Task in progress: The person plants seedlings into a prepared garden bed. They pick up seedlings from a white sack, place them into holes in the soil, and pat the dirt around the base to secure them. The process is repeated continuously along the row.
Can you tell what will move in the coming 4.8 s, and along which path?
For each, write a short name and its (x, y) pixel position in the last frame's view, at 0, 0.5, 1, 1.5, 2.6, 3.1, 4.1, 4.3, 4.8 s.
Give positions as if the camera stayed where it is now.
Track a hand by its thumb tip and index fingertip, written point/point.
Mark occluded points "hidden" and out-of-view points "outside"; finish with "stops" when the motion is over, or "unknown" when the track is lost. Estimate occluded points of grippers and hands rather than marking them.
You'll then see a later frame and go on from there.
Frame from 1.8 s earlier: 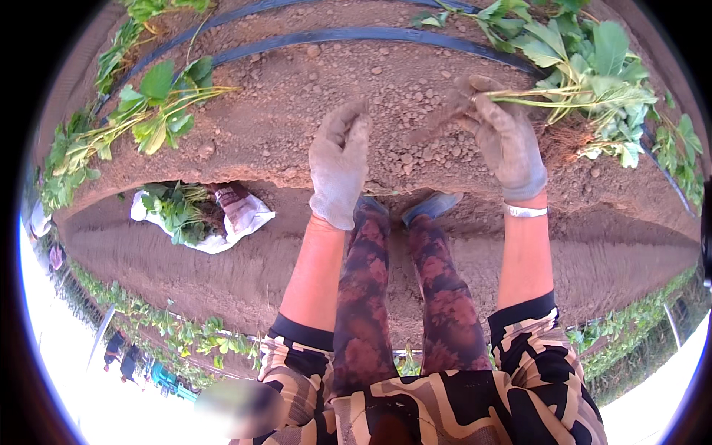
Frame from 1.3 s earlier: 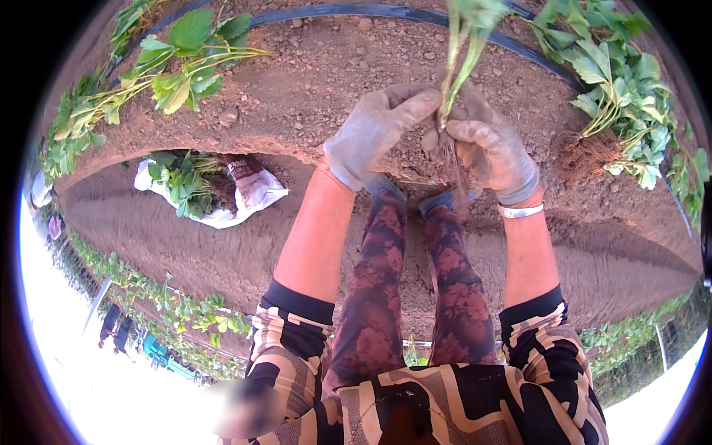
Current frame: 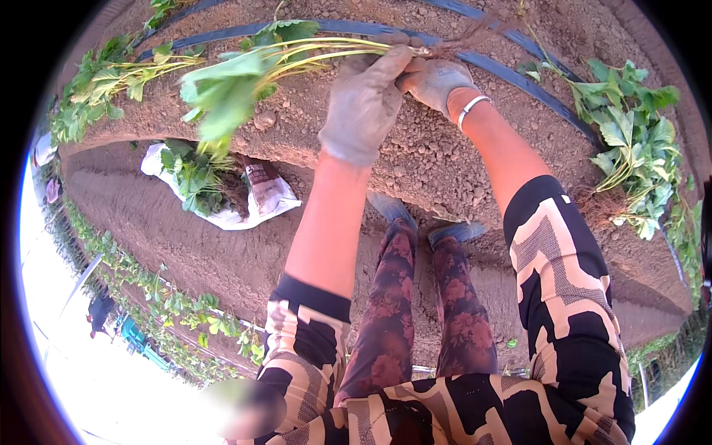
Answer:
white sack of seedlings: (220, 185) (220, 185) (220, 185) (220, 185) (236, 213) (339, 228) (306, 224) stops
large-leaved seedling: (295, 61) (368, 72) (387, 65) (344, 47) stops
blue-green leafy seedling: hidden hidden hidden hidden hidden hidden (384, 129) (333, 118) (348, 103)
left hand: (392, 54)/(398, 44) (405, 70)/(392, 57) (403, 72)/(390, 61) (401, 75)/(381, 60) (311, 242)/(299, 240) (485, 238)/(472, 231) (517, 181)/(513, 172) (482, 149)/(478, 136) (481, 112)/(480, 101)
right hand: (401, 77)/(409, 74) (424, 90)/(422, 78) (478, 123)/(493, 99) (429, 83)/(435, 59) (485, 119)/(496, 94) (614, 226)/(613, 213) (528, 182)/(527, 157) (493, 120)/(493, 94) (475, 108)/(475, 100)

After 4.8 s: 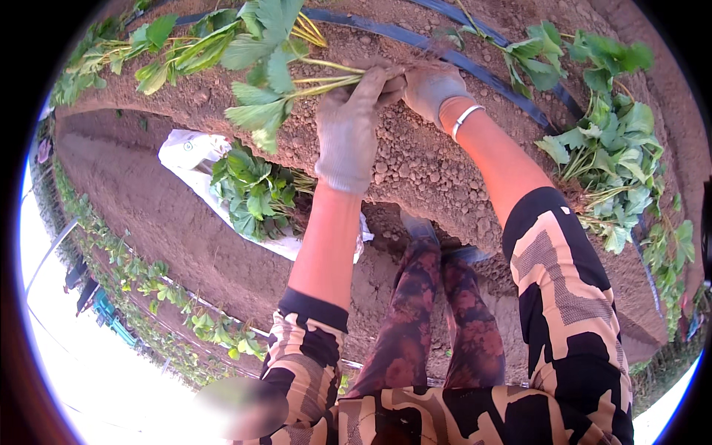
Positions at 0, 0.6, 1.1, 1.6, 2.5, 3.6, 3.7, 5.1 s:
bunch of bare-root seedlings: (606, 167) (606, 167) (606, 167) (606, 167) (596, 183) (649, 236) stops
blue-green leafy seedling: (284, 80) (365, 34) (382, 35) (358, 21) stops
broad-leaved seedling: hidden hidden hidden hidden hidden (655, 297) (649, 284) (412, 129)
left hand: (373, 72)/(379, 64) (400, 74)/(383, 70) (402, 74)/(387, 67) (373, 74)/(358, 58) (587, 214)/(576, 196) (614, 285)/(611, 272) (608, 285)/(605, 272) (458, 102)/(456, 94)
right hand: (401, 82)/(407, 77) (415, 95)/(418, 79) (452, 131)/(466, 104) (408, 91)/(420, 64) (585, 232)/(575, 215) (607, 288)/(602, 280) (600, 290)/(597, 282) (459, 114)/(467, 111)

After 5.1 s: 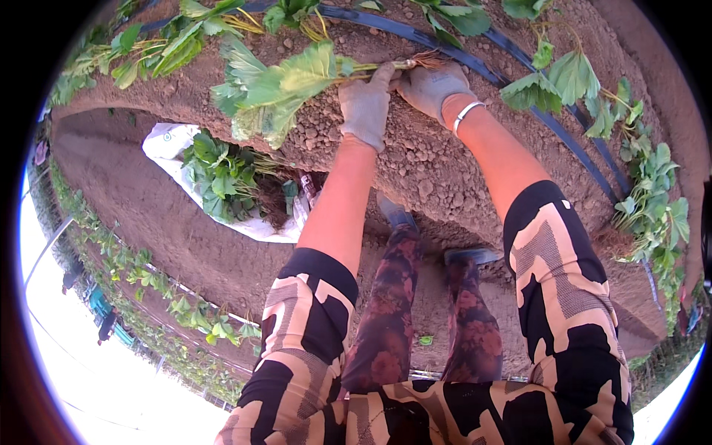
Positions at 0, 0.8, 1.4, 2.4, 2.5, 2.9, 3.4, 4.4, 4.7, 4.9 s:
bunch of bare-root seedlings: (647, 206) (647, 206) (647, 206) (630, 218) (637, 212) stops
broad-leaved seedling: (306, 80) (345, 47) stops
pale-leaved seedling: hidden hidden hidden (666, 309) (667, 307) (638, 259) (462, 234) (478, 88) (496, 85) (504, 80)
left hand: (389, 64)/(390, 58) (407, 76)/(390, 61) (400, 85)/(374, 70) (625, 251)/(626, 236) (628, 268)/(626, 254) (587, 246)/(585, 235) (449, 179)/(443, 166) (475, 102)/(462, 97) (476, 107)/(462, 95) (467, 108)/(455, 85)
right hand: (401, 80)/(415, 79) (421, 87)/(429, 66) (468, 131)/(475, 107) (634, 292)/(635, 281) (627, 290)/(629, 280) (580, 250)/(580, 235) (472, 117)/(478, 100) (509, 149)/(522, 128) (486, 116)/(495, 97) (485, 118)/(491, 96)

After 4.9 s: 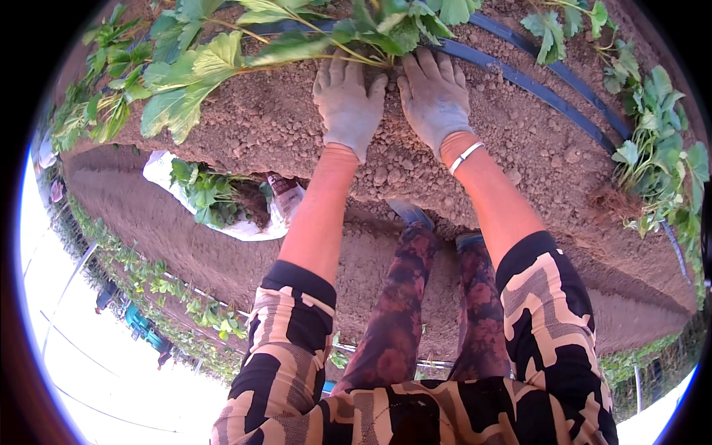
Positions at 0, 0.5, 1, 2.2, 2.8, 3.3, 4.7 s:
long-stemmed seedling: hidden hidden hidden (351, 153) (323, 101) (414, 39) hidden
left hand: (380, 73)/(361, 53) (375, 80)/(364, 70) (569, 205)/(573, 195) (429, 145)/(425, 129) (443, 95)/(439, 83) (464, 82)/(459, 78) (297, 211)/(277, 210)
right hand: (404, 77)/(408, 52) (477, 126)/(479, 106) (638, 199)/(632, 202) (489, 113)/(492, 98) (462, 87)/(474, 82) (493, 115)/(501, 96) (509, 109)/(513, 86)

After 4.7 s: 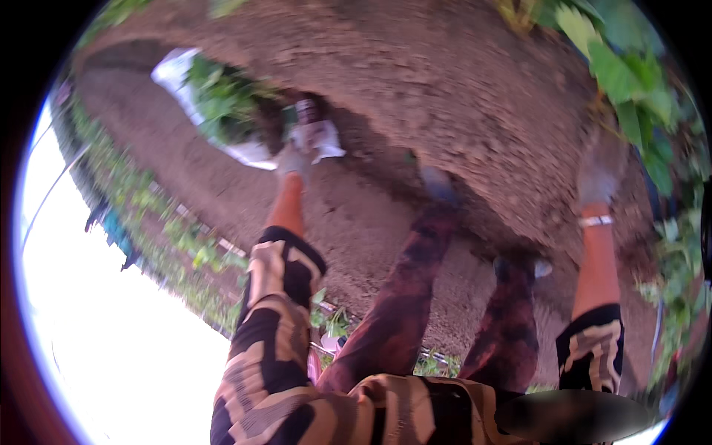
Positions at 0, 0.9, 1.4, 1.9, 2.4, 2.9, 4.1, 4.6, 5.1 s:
white sack of seedlings: (243, 111) (379, 182) (374, 177) stops
small leafy seedling: hidden hidden hidden hidden (654, 304) (629, 300) (612, 232) (611, 147) (620, 132)
left hand: (312, 149)/(288, 143) (482, 242)/(473, 232) (642, 262)/(641, 248) (640, 279)/(639, 267) (643, 282)/(645, 271) (605, 291)/(607, 283) (603, 199)/(599, 184) (606, 162)/(596, 143) (604, 157)/(599, 147)
right hand: (584, 130)/(595, 113) (631, 280)/(621, 261) (647, 276)/(640, 258) (642, 305)/(640, 298) (625, 286)/(624, 277) (597, 291)/(590, 279) (598, 169)/(601, 160) (606, 176)/(606, 160) (619, 173)/(623, 159)

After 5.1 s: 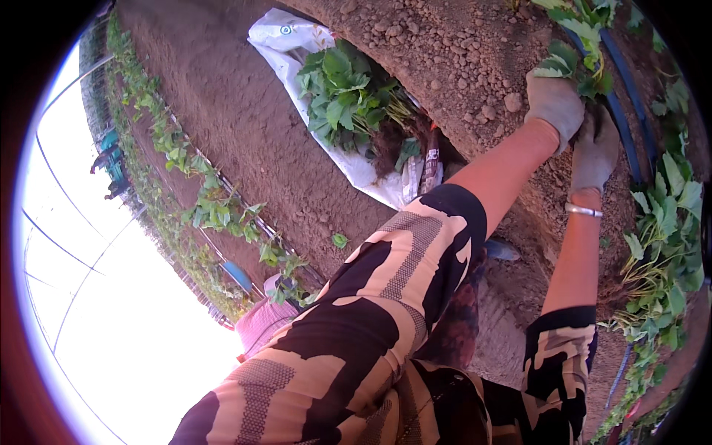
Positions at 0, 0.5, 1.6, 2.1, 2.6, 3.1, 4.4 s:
small leafy seedling: (578, 50) (588, 61) (594, 73) stops
slender sparse-leaved seedling: hidden hidden hidden (632, 274) (623, 240) (539, 181) (609, 180)
left hand: (575, 98)/(571, 92) (578, 104)/(572, 73) (617, 262)/(612, 243) (616, 266)/(619, 263) (602, 246)/(606, 240) (580, 188)/(585, 176) (607, 156)/(616, 139)
right hand: (591, 114)/(599, 106) (586, 111)/(589, 100) (606, 322)/(609, 311) (618, 301)/(622, 284) (605, 268)/(602, 252) (610, 186)/(619, 176) (605, 172)/(615, 154)

